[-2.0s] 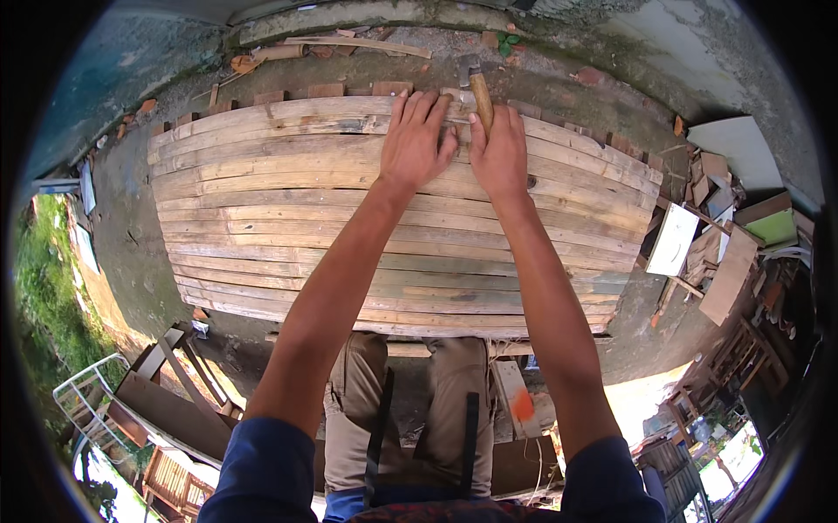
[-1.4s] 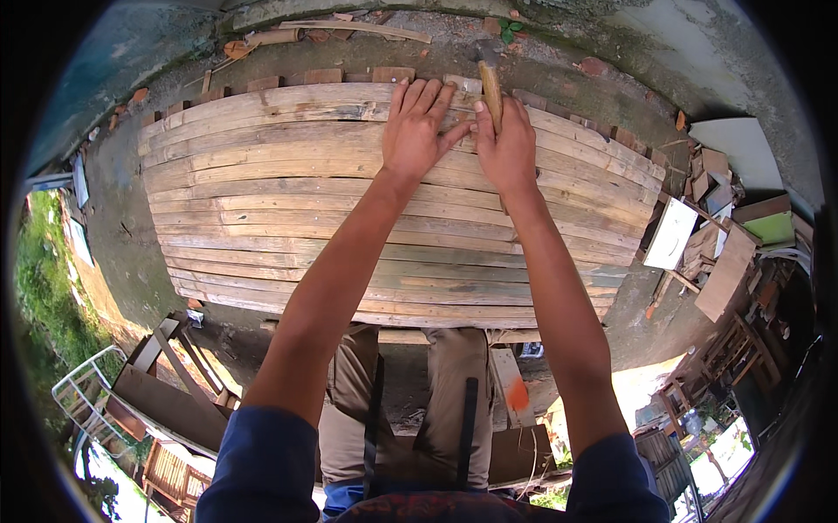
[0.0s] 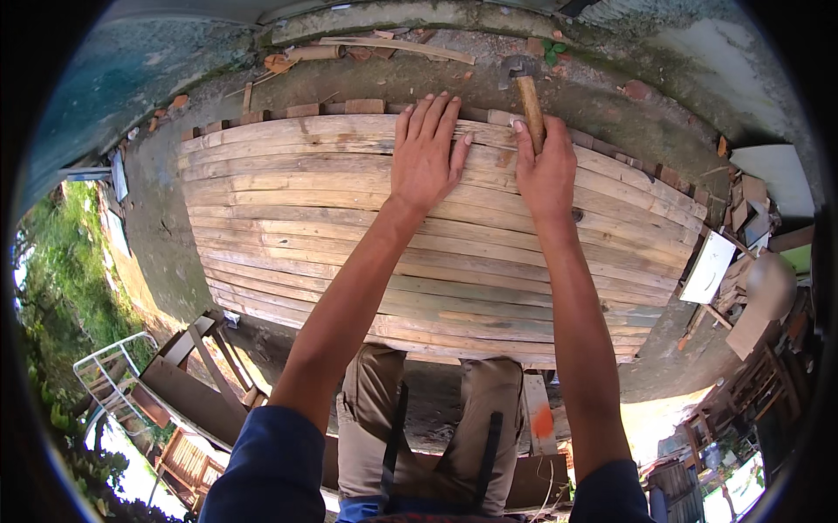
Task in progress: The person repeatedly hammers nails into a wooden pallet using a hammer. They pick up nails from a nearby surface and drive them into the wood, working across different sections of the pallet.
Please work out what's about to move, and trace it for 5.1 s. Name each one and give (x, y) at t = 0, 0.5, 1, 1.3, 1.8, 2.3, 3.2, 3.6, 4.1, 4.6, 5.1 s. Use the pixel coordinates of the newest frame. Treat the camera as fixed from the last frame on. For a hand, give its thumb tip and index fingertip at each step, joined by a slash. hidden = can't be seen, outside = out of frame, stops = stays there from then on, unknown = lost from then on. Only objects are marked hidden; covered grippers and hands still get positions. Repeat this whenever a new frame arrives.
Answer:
claw hammer with wooden handle: (532, 110) (545, 108) (560, 155) (563, 160) (575, 153) (550, 181) (538, 182) (546, 157) (537, 163) (556, 151) (549, 136)
left hand: (470, 133)/(459, 100) (472, 139)/(460, 116) (470, 138)/(458, 115) (469, 139)/(457, 117) (467, 137)/(459, 117) (475, 97)/(463, 102) (474, 97)/(466, 104) (475, 95)/(465, 101) (474, 97)/(466, 104) (474, 96)/(465, 101) (476, 97)/(461, 96)
right hand: (518, 127)/(536, 119) (527, 125)/(545, 127) (550, 170)/(559, 175) (554, 185)/(568, 172) (562, 176)/(572, 173) (538, 204)/(551, 189) (533, 205)/(544, 189) (543, 181)/(552, 174) (536, 192)/(546, 187) (545, 174)/(555, 180) (533, 150)/(548, 146)

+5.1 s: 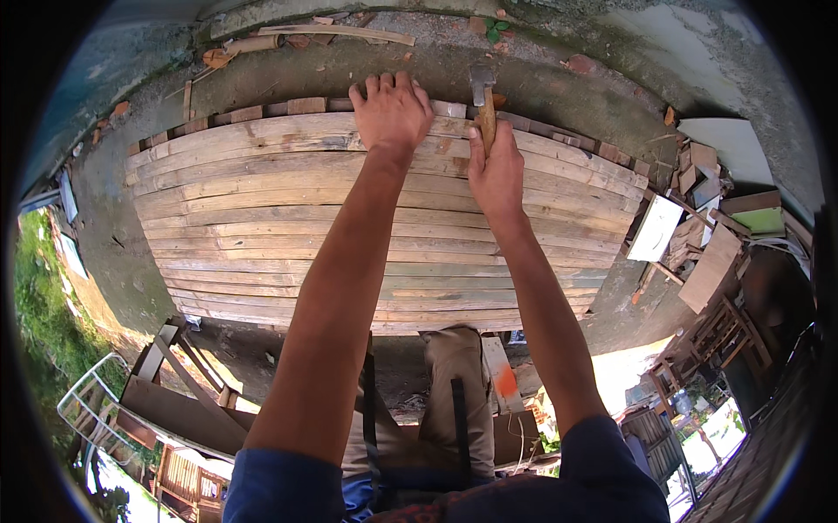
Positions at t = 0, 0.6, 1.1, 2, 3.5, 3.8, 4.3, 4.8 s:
claw hammer with wooden handle: (487, 120) (476, 122) (484, 121) (484, 141) (505, 129) (516, 125) (527, 115) (472, 111)
left hand: (415, 86)/(400, 84) (407, 85)/(396, 91) (407, 78)/(396, 99) (411, 82)/(395, 98) (414, 80)/(396, 99) (413, 78)/(397, 101) (411, 80)/(397, 100) (408, 76)/(396, 93)
right hand: (472, 135)/(486, 130) (468, 131)/(483, 128) (470, 128)/(485, 128) (483, 158)/(498, 160) (495, 152)/(504, 140) (492, 163)/(498, 147) (502, 133)/(515, 127) (462, 131)/(478, 121)

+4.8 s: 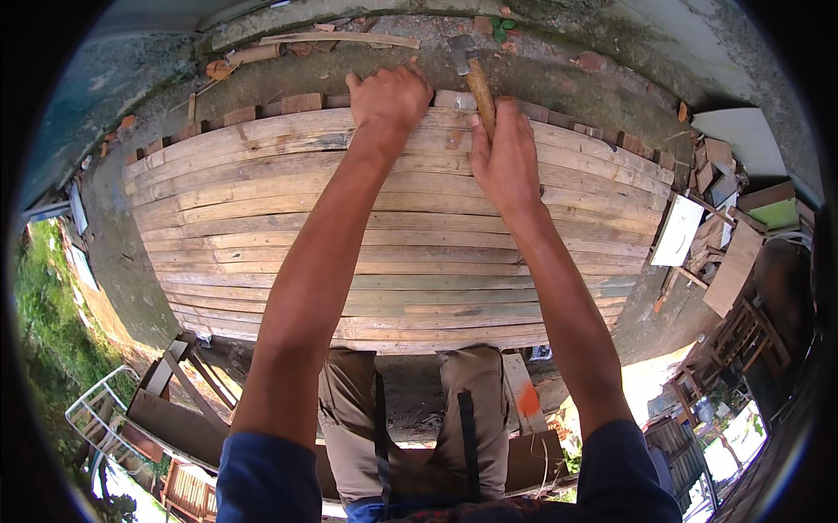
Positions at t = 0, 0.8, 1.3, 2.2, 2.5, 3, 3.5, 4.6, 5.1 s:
claw hammer with wooden handle: (483, 102) (528, 125) (525, 121) (511, 157) (518, 131) (508, 137) (501, 138) (548, 122) (503, 94)
left hand: (412, 70)/(400, 91) (420, 73)/(396, 98) (432, 81)/(415, 85) (427, 124)/(424, 106) (426, 119)/(428, 99) (421, 119)/(426, 98) (423, 121)/(426, 100) stops
right hand: (474, 125)/(491, 113) (529, 157)/(531, 129) (529, 148)/(537, 99) (510, 206)/(528, 154) (522, 169)/(542, 112) (519, 179)/(529, 121) (516, 179)/(529, 121) (526, 175)/(558, 118) (470, 134)/(506, 130)

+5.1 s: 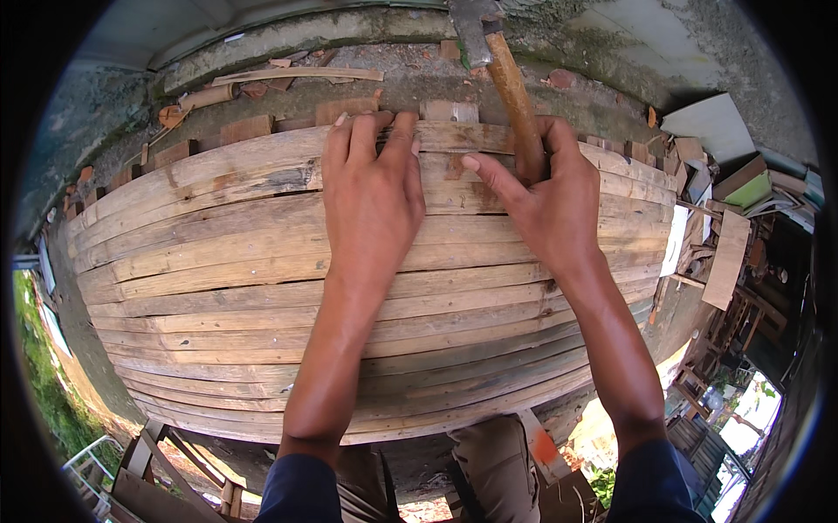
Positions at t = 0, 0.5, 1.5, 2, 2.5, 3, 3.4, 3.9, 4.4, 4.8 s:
claw hammer with wooden handle: (515, 99) (532, 229) (531, 231) (524, 243) (507, 97) (477, 118) (470, 124) (472, 116) (533, 119) (539, 196)
left hand: (408, 153)/(406, 116) (372, 94)/(360, 90) (359, 100)/(354, 126) (359, 99)/(353, 121) (365, 83)/(355, 104) (385, 94)/(363, 105) (417, 95)/(380, 102) (421, 142)/(408, 116) (421, 142)/(412, 114) (424, 159)/(413, 118)
right hand: (476, 157)/(520, 148) (569, 229)/(564, 206) (561, 212)/(562, 202) (563, 225)/(561, 205) (489, 117)/(494, 125) (471, 143)/(480, 128) (467, 148)/(479, 129) (469, 142)/(481, 125) (516, 146)/(517, 149) (548, 231)/(494, 252)

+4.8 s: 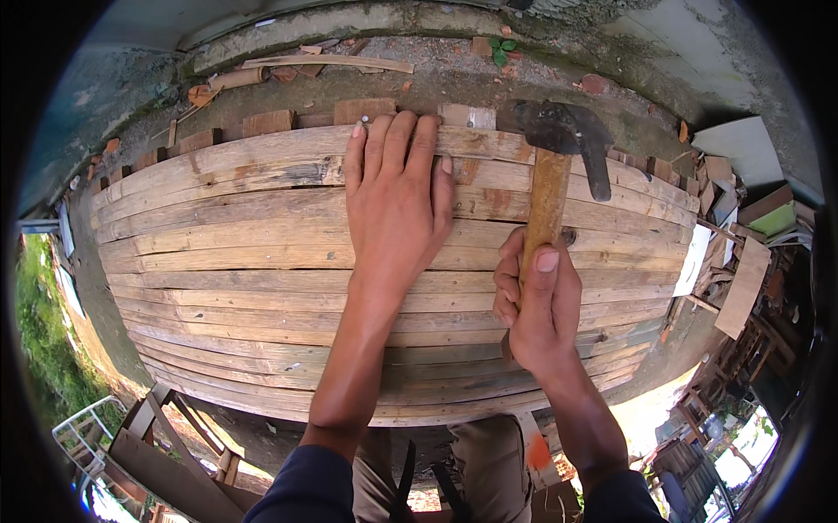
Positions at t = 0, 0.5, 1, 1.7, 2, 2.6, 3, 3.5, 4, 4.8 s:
claw hammer with wooden handle: (546, 209) (606, 225) (608, 256) (513, 156) (522, 155) (512, 139) (475, 136) (496, 100) (501, 106) (601, 197)
left hand: (439, 161)/(431, 120) (438, 169)/(426, 122) (436, 171)/(428, 120) (428, 162)/(435, 111) (415, 145)/(428, 111) (424, 143)/(437, 113) (440, 160)/(433, 132) (426, 158)/(427, 128) (410, 83)/(387, 117) (405, 93)/(384, 133)
right hand: (549, 246)/(498, 259) (576, 244)/(522, 263) (610, 256)/(540, 265) (502, 135)/(510, 128) (516, 130)/(516, 122) (501, 127)/(515, 113) (495, 144)/(508, 140) (482, 152)/(499, 138) (487, 164)/(499, 136) (512, 255)/(512, 242)

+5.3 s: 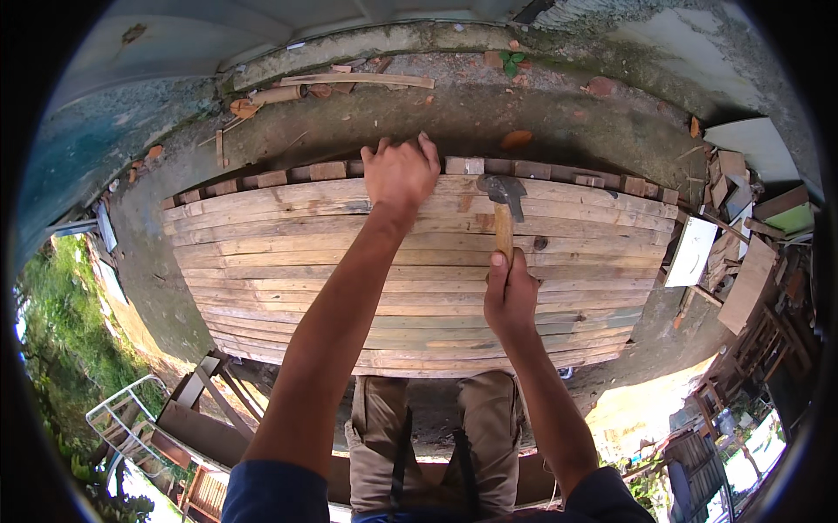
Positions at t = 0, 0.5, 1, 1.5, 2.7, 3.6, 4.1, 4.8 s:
claw hammer with wooden handle: (504, 233) (481, 225) (546, 244) (492, 205) (504, 307) stops
left hand: (424, 137)/(414, 159) (424, 138)/(409, 164) (422, 139)/(412, 164) (421, 136)/(411, 139) outside/(484, 514) outside outside outside
right hand: (493, 255)/(494, 261) (477, 251)/(488, 266) (500, 241)/(505, 245) (487, 236)/(498, 242) (536, 518)/(540, 512) outside/(478, 521) (504, 491)/(500, 489) (501, 493)/(500, 492)

